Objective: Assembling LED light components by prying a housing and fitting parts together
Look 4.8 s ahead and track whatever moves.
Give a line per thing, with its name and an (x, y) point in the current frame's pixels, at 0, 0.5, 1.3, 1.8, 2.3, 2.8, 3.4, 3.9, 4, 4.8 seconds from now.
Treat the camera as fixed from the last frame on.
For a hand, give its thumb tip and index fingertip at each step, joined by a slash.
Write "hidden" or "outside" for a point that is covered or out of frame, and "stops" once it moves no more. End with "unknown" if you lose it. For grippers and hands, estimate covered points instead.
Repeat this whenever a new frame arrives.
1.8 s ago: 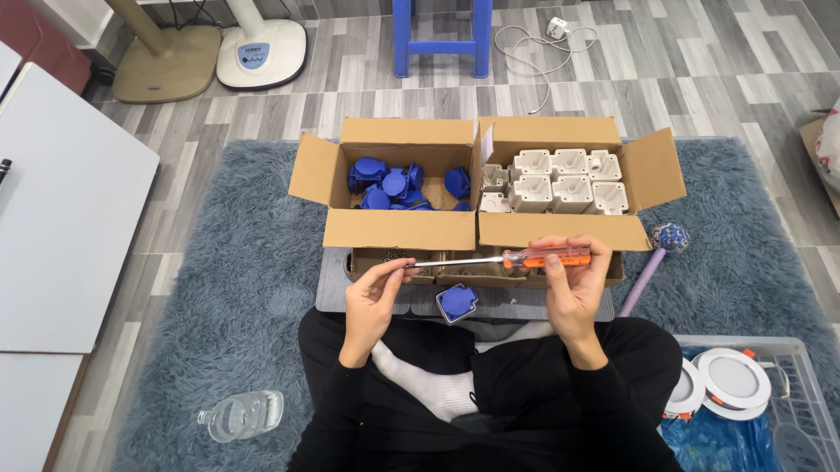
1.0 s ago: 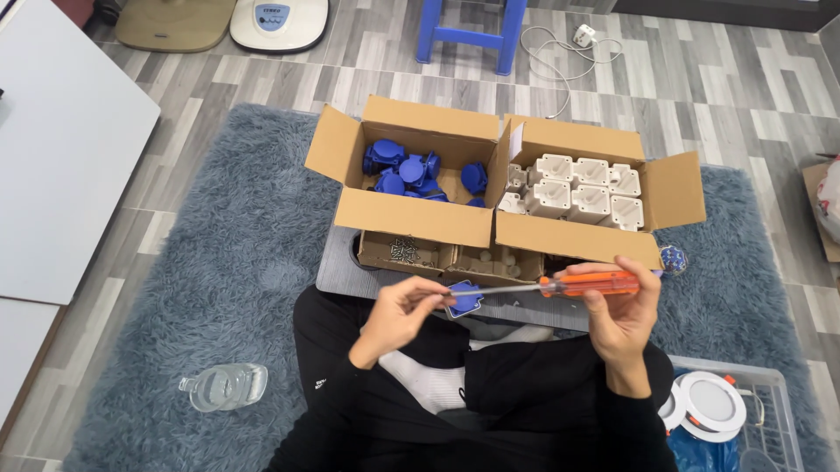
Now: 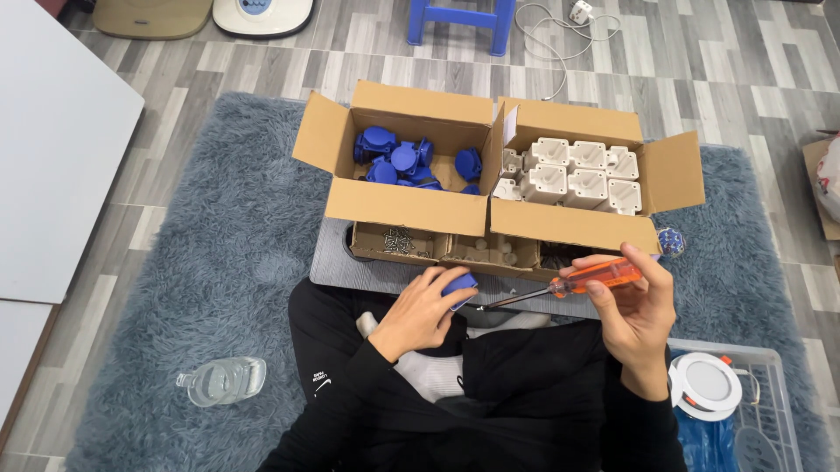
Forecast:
orange-handled screwdriver: (570, 285) (577, 282) (547, 279) (532, 283) (533, 288) (529, 284) (536, 289) (523, 286) (520, 284) (512, 286)
left hand: (448, 313)/(473, 291) (472, 322)/(468, 283) (480, 320)/(470, 281) stops
right hand: (593, 284)/(631, 239) (599, 287)/(640, 242) (552, 285)/(577, 245) (525, 292)/(534, 256) (546, 299)/(532, 251) (514, 284)/(527, 244) (511, 283)/(527, 250) (524, 301)/(514, 267) (516, 292)/(514, 257) (497, 290)/(501, 258)

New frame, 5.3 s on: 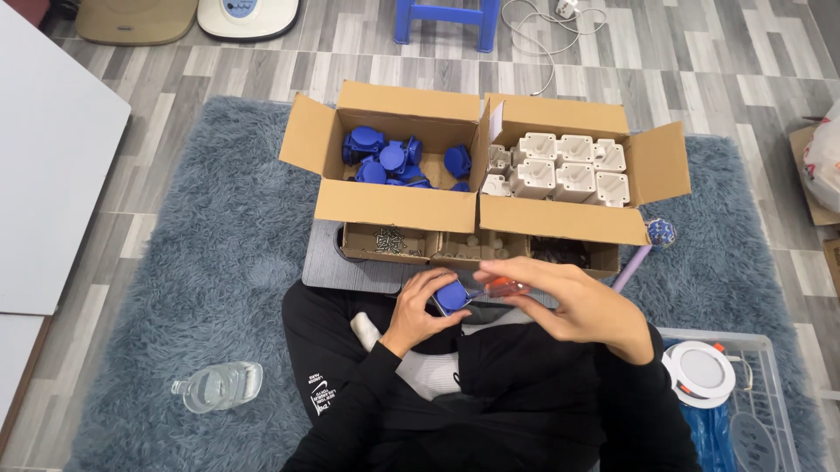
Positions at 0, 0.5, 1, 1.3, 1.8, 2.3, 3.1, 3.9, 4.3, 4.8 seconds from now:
right hand: (510, 298)/(482, 267) (487, 289)/(481, 247) (484, 272)/(487, 239) (511, 292)/(482, 249) (479, 277)/(484, 239) (493, 287)/(483, 254) (486, 279)/(483, 247) (483, 274)/(492, 236) (493, 292)/(483, 257) (490, 285)/(487, 239)

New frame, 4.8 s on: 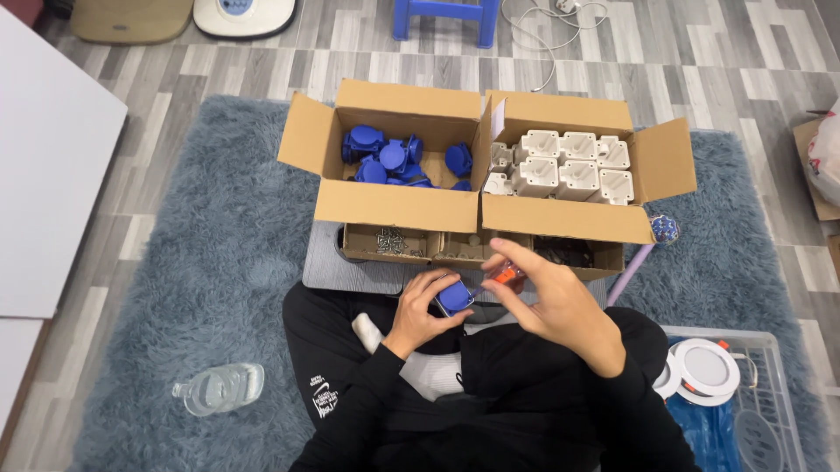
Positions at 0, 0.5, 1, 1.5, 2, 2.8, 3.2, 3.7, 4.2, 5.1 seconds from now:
orange-handled screwdriver: (501, 275) (521, 270) (457, 254) (495, 251) (523, 300) (529, 320) (537, 316) (471, 332) (414, 319) (389, 267)
small metal screw: hidden hidden hidden hidden (413, 292) (424, 318) (440, 340) (437, 344) (433, 350) hidden
left hand: (470, 312)/(458, 276) (467, 311)/(458, 277) (473, 314)/(459, 273) (454, 307)/(437, 271) (422, 302)/(417, 276) (424, 322)/(426, 315) (443, 349)/(446, 332) (462, 352)/(472, 320) (423, 328)/(405, 292) (404, 273)/(345, 238)
right hand: (493, 284)/(490, 238) (531, 270)/(574, 228) (441, 259)/(454, 240) (494, 252)/(517, 234) (561, 305)/(592, 289) (560, 319)/(590, 296) (558, 308)/(589, 274) (460, 340)/(471, 306) (456, 307)/(465, 281) (443, 310)/(454, 295)

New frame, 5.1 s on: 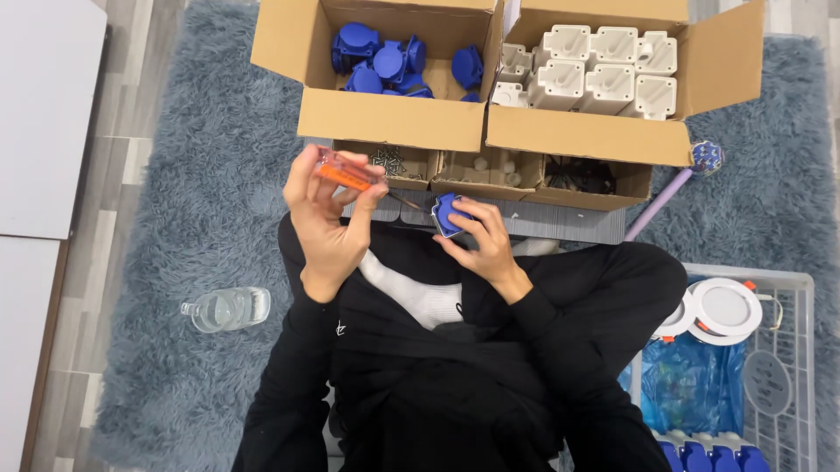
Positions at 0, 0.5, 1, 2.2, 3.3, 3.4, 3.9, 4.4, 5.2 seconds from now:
orange-handled screwdriver: (362, 178) (404, 168) (417, 173) (417, 175) (425, 183) (427, 179) (426, 182) (427, 184) (433, 178)
left hand: (383, 186)/(306, 141) (419, 178)/(380, 121) (437, 184)/(423, 139) (441, 187)/(427, 135) (446, 192)/(435, 145) (443, 189)/(438, 145) (443, 191)/(439, 148) (449, 192)/(440, 145) (439, 185)/(444, 145)

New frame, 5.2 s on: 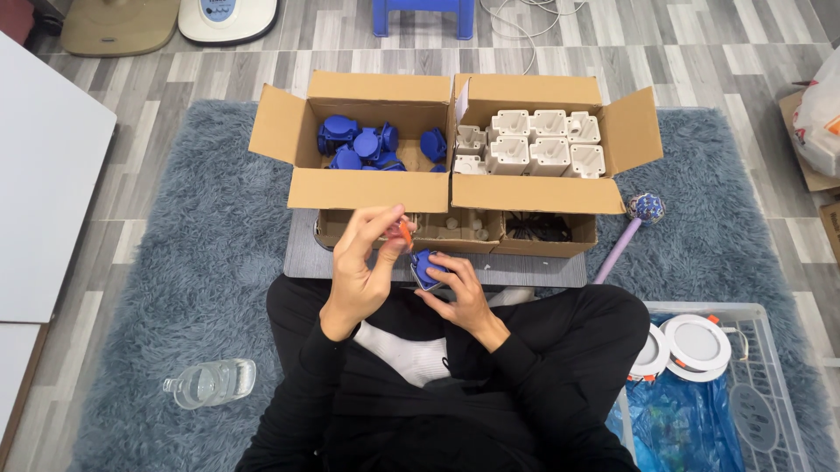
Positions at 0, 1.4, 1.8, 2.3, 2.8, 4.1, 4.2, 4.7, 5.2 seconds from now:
orange-handled screwdriver: (402, 233) (399, 234) (397, 233) (397, 233) (400, 236) (399, 235) (400, 234) (403, 236) (369, 223)
left hand: (407, 239)/(408, 206) (400, 238)/(407, 208) (406, 240)/(406, 208) (413, 239)/(404, 206) (413, 241)/(408, 208) (419, 243)/(410, 208) (415, 241)/(409, 206) (419, 247)/(414, 210) (387, 231)/(354, 190)

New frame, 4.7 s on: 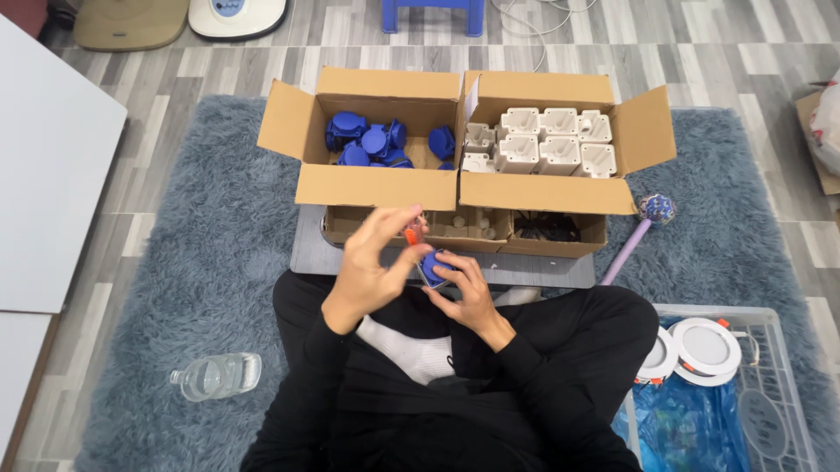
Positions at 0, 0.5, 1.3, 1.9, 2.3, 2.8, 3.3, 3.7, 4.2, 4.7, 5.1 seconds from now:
orange-handled screwdriver: (413, 235) (380, 221) (360, 213) (338, 214) (310, 226) (300, 244) (286, 243) (278, 244) (294, 244) (333, 248) (376, 256)
small metal screw: hidden hidden hidden hidden (389, 218) (415, 233) (398, 227) (391, 228) (402, 242) (408, 258) hidden
left hand: (429, 246)/(426, 208) (398, 229)/(365, 188) (376, 212)/(346, 186) (350, 216)/(299, 194) (315, 226)/(236, 211) (289, 247)/(192, 235) (272, 246)/(174, 240) (264, 246)/(170, 241) (285, 243)/(192, 226) (339, 253)/(262, 216) (391, 266)/(348, 222)
right hand: (424, 286)/(433, 267) (425, 285)/(434, 268) (423, 285)/(431, 269) (426, 285)/(433, 268) (424, 287)/(431, 268) (434, 264)/(431, 236) (405, 231)/(399, 216) (397, 231)/(394, 219) (404, 249)/(404, 237) (433, 278)/(434, 256) (427, 285)/(431, 266)

